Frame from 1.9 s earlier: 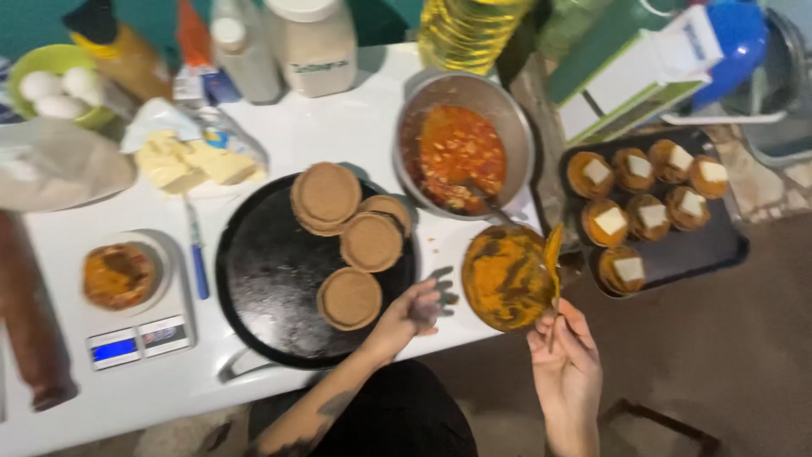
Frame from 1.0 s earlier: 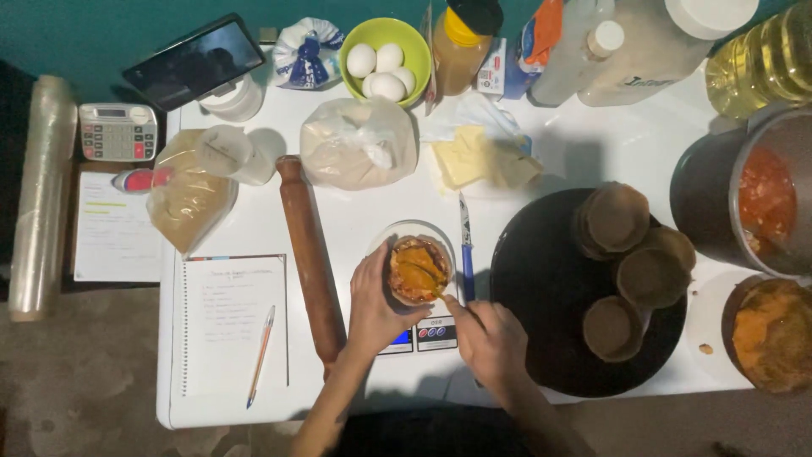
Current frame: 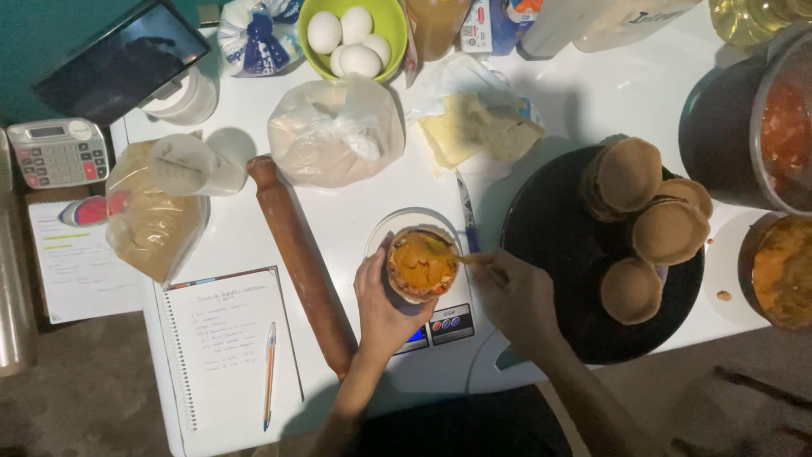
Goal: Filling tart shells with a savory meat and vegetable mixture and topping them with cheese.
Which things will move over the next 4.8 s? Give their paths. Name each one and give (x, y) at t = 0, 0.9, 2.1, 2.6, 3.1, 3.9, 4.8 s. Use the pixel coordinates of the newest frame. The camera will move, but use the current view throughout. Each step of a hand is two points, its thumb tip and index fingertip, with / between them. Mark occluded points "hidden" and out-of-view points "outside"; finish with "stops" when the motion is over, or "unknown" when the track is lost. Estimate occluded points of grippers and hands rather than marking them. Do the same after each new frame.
metal spoon coated in orange purée: (454, 258) (466, 274) (452, 268) (460, 278) (451, 273) (466, 263) (459, 264)
right hand: (479, 269)/(476, 265) (500, 280)/(488, 274) (463, 268)/(457, 263) (496, 291)/(487, 291) (477, 287)/(475, 280) (494, 271)/(490, 271) (485, 280)/(478, 273)

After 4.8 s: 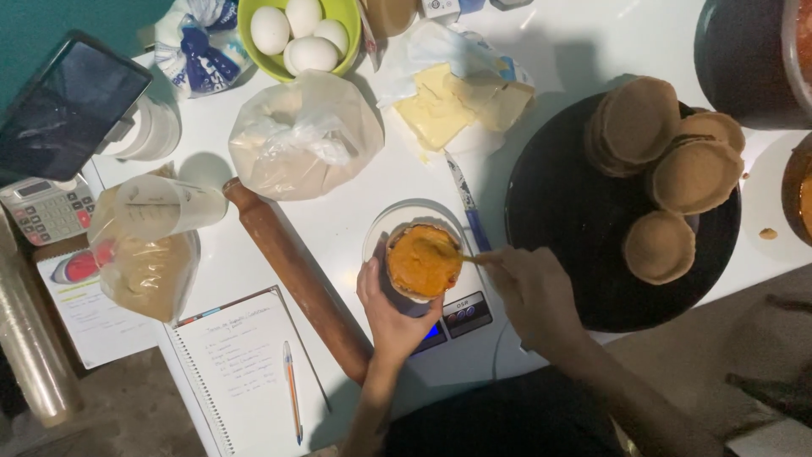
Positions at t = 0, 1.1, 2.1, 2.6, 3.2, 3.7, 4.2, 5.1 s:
metal spoon coated in orange purée: (461, 258) (467, 300) outside (781, 194) outside stops
filled tart with orange purée: (424, 261) (444, 243) stops
left hand: (437, 294)/(372, 261) (437, 301)/(368, 266) (620, 348)/(579, 326) (615, 377)/(571, 360) (453, 374)/(405, 361) (461, 316)/(421, 310) (634, 270)/(600, 237) (713, 215)/(669, 188)
right hand: (491, 269)/(483, 263) (497, 305)/(491, 299) outside outside outside outside/(789, 257) outside/(798, 266) outside

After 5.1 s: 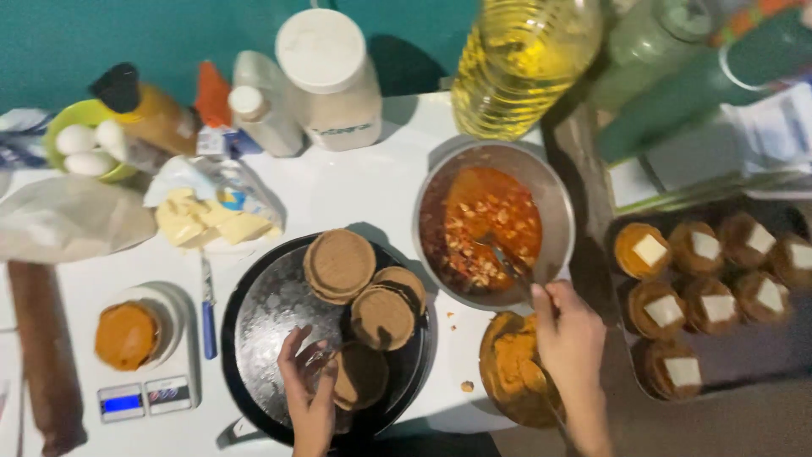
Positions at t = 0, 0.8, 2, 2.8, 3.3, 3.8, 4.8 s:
blue-handled knife: (208, 305) (208, 305) (200, 282) (246, 253) (235, 252) (241, 251) (259, 245)
metal serving spoon with meat sauce: (507, 263) (540, 264) stops
left hand: (331, 363)/(298, 330) (159, 417)/(121, 398) outside/(22, 373) (153, 302)/(184, 275) (205, 254)/(226, 236) (211, 246)/(230, 229) (215, 240)/(230, 224)
right hand: (527, 291)/(540, 292) (263, 350)/(265, 329) (192, 319)/(214, 295) (252, 285)/(264, 276) (251, 294)/(233, 257) (255, 289)/(236, 254) (267, 292)/(252, 255)

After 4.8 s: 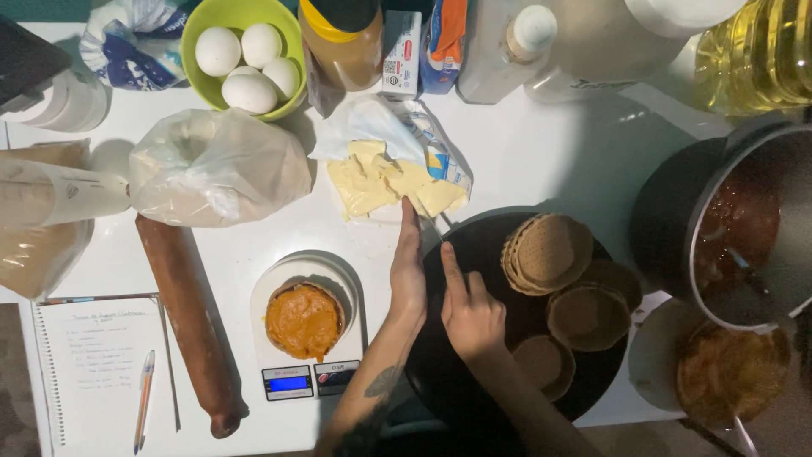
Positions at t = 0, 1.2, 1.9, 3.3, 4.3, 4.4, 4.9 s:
blue-handled knife: (441, 228) (440, 239) hidden (408, 271) (392, 244) stops
cut slice of cheese: hidden hidden hidden (386, 253) (251, 364) (230, 367) (222, 360)
left hand: (408, 228)/(406, 199) (410, 227)/(411, 200) (402, 232)/(410, 206) (394, 271)/(389, 256) (230, 400)/(224, 379) (213, 402)/(203, 386) (204, 395)/(193, 379)
right hand: (453, 286)/(448, 247) (453, 264)/(453, 234) (439, 254)/(438, 240) (435, 365)/(433, 308) (377, 360)/(387, 319) (375, 384)/(378, 351) (359, 425)/(353, 406)

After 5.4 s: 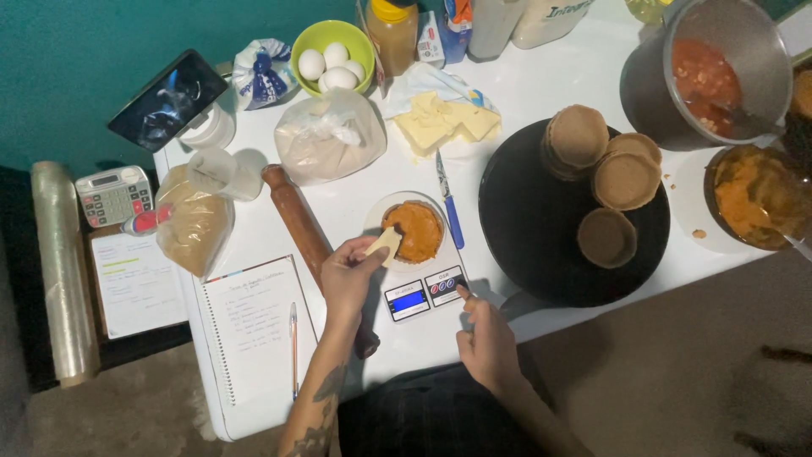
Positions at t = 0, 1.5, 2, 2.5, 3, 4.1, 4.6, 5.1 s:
filled tart with orange purée: (412, 231) (405, 225) (405, 231) (567, 240) outside outside outside outside
cut slice of cheese: (384, 245) (403, 225) (401, 229) (563, 235) outside outside outside outside
left hand: (385, 252)/(379, 241) (349, 195)/(371, 199) (359, 201)/(378, 211) (510, 195)/(520, 210) outside/(802, 221) outside outside outside
right hand: (465, 332)/(469, 314) (454, 234)/(451, 231) (452, 238)/(448, 230) (619, 257)/(605, 242) outside outside outside outside

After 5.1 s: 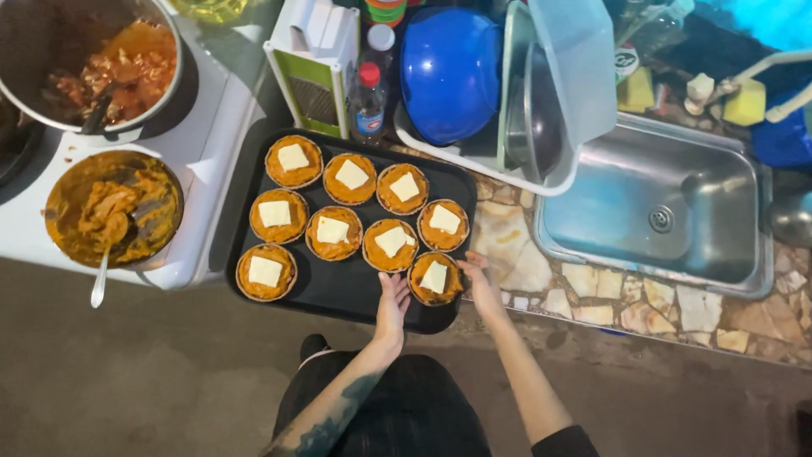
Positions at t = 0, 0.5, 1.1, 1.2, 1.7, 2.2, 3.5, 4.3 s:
metal serving spoon with meat sauce: (98, 110) (98, 110) (98, 110) (98, 110) (98, 110) (104, 125) (161, 129) (89, 81)
left hand: (379, 276)/(400, 274) (339, 291)/(371, 289) outside/(68, 372) outside outside outside outside outside
right hand: (471, 267)/(467, 253) (481, 252)/(473, 243) (442, 264)/(465, 241) (404, 274)/(422, 251) (116, 292)/(123, 265) outside/(18, 136) (101, 101)/(111, 99) (17, 49)/(27, 38)

